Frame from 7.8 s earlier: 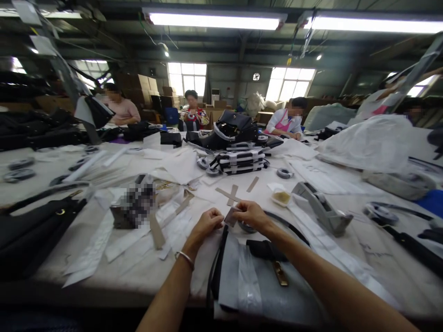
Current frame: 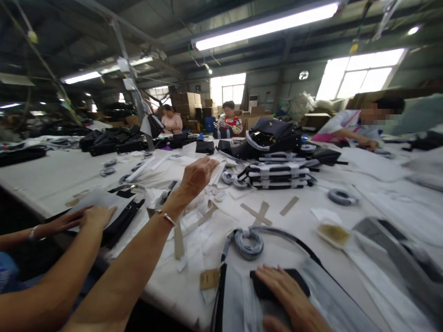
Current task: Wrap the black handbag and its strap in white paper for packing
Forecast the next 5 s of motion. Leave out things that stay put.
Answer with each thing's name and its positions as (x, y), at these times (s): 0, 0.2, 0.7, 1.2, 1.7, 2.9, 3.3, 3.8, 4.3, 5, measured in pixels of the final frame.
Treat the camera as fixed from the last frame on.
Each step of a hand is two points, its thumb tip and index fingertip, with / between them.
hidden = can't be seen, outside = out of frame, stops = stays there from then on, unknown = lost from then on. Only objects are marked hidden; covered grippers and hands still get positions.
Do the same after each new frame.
black handbag with strap: (277, 297) (277, 297) (277, 297) (282, 331) (284, 326) (292, 329) outside outside outside outside
folded white paper sheet: (216, 172) (226, 255) (296, 299) (291, 304) (292, 305) (294, 309) (295, 319) outside (303, 331) outside
left hand: (216, 170)/(217, 167) (268, 212)/(270, 213) (316, 312)/(308, 285) outside/(306, 306) outside/(307, 308) outside/(304, 308) outside/(309, 323) outside outside outside

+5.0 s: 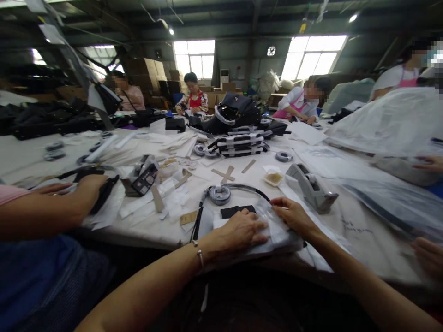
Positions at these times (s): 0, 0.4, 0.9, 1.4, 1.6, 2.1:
black handbag with strap: (248, 232) (239, 234) stops
folded white paper sheet: (246, 227) (234, 229) (237, 224) (239, 229) (242, 232) (237, 229)
left hand: (266, 238)/(266, 232) (207, 227)/(207, 216) (218, 233)/(215, 222) (211, 227)/(208, 218) (212, 226)/(209, 218) (206, 237)/(211, 212)
right hand: (271, 206)/(270, 204) (227, 227)/(222, 218) (227, 208)/(230, 210) (229, 218)/(231, 219) (232, 224)/(230, 225) (221, 219)/(220, 220)

